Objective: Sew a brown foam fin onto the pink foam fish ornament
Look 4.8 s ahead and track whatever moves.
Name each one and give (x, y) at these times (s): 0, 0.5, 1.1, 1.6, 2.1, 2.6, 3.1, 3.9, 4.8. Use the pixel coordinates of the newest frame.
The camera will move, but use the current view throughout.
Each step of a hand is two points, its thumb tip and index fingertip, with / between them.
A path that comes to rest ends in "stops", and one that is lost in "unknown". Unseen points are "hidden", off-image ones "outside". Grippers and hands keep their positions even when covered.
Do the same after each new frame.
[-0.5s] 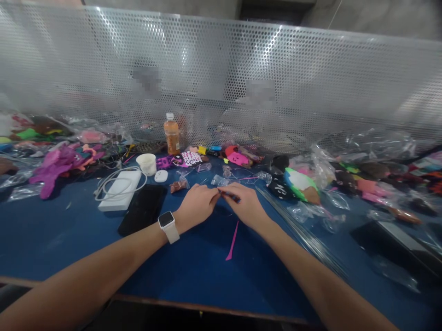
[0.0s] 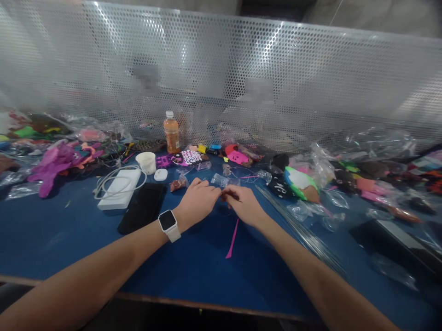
right hand: (227, 197)/(222, 201) (217, 206)/(219, 194) (222, 187)/(227, 199) (224, 184)/(228, 196) (223, 185)/(226, 198) (224, 194)/(221, 190) (226, 196)/(218, 194) (230, 203)/(217, 184) (224, 191)/(224, 200)

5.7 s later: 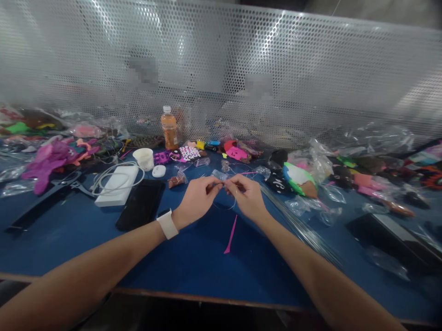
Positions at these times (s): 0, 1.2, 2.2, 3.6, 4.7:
right hand: (226, 182)/(226, 189) (225, 191)/(213, 187) (228, 198)/(215, 180) (221, 191)/(221, 192) (225, 185)/(229, 192)

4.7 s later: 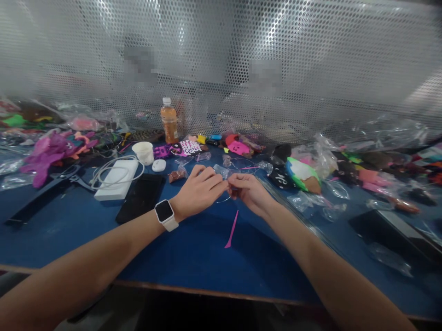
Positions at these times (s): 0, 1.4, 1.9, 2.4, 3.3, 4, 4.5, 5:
left hand: (224, 187)/(221, 188) (220, 181)/(218, 185) (218, 184)/(215, 190) (222, 183)/(220, 185) (222, 183)/(224, 180) (218, 179)/(220, 184) (216, 183)/(220, 187) (223, 185)/(220, 192)
right hand: (227, 180)/(231, 187) (234, 175)/(229, 176) (232, 175)/(227, 176) (222, 184)/(218, 182) (221, 186)/(221, 187) (234, 189)/(226, 183) (224, 189)/(222, 192) (230, 171)/(229, 180)

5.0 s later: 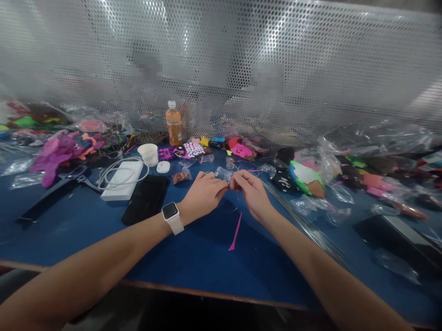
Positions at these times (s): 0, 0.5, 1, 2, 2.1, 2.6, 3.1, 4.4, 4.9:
left hand: (227, 188)/(224, 194) (226, 185)/(227, 191) (235, 198)/(230, 200) (221, 181)/(222, 185) (222, 180)/(223, 186) (226, 179)/(224, 180) (226, 183)/(225, 180) (229, 183)/(223, 192) (225, 191)/(222, 197)
right hand: (234, 174)/(233, 182) (243, 168)/(243, 177) (235, 173)/(235, 180) (226, 185)/(226, 188) (227, 185)/(227, 189) (231, 183)/(230, 187) (231, 185)/(229, 188) (228, 193)/(220, 196) (228, 198)/(226, 202)

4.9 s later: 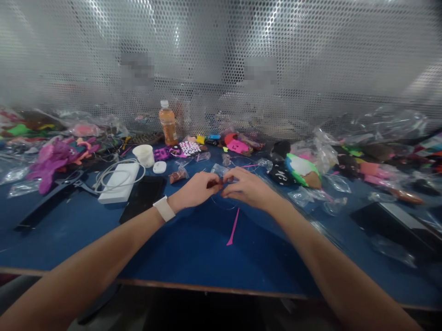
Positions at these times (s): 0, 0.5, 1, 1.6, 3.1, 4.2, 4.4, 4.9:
left hand: (222, 187)/(219, 193) (222, 181)/(221, 187) (222, 181)/(225, 185) (223, 185)/(224, 187) (221, 178)/(223, 180) (217, 179)/(219, 184) stops
right hand: (224, 194)/(223, 198) (225, 181)/(225, 182) (227, 184)/(227, 183) (227, 176)/(230, 185) (224, 183)/(219, 185) (222, 182)/(222, 186) (224, 178)/(225, 185) (222, 177)/(224, 184)

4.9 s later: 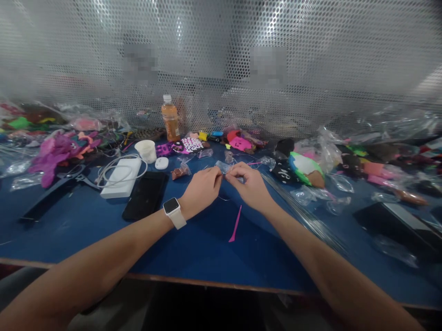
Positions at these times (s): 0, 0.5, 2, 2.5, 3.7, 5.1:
thin clear sewing thread: (225, 189) (229, 193) (228, 188) (227, 189) (228, 192) (234, 193)
left hand: (220, 176)/(220, 181) (230, 182)/(229, 187) (229, 176)/(224, 185) (222, 175)/(224, 179) (225, 178)/(226, 181) (228, 180)/(229, 163)
right hand: (225, 175)/(227, 182) (233, 168)/(236, 174) (231, 177)/(222, 171) (230, 174)/(223, 172) (230, 179)/(227, 182) (230, 177)/(236, 187)

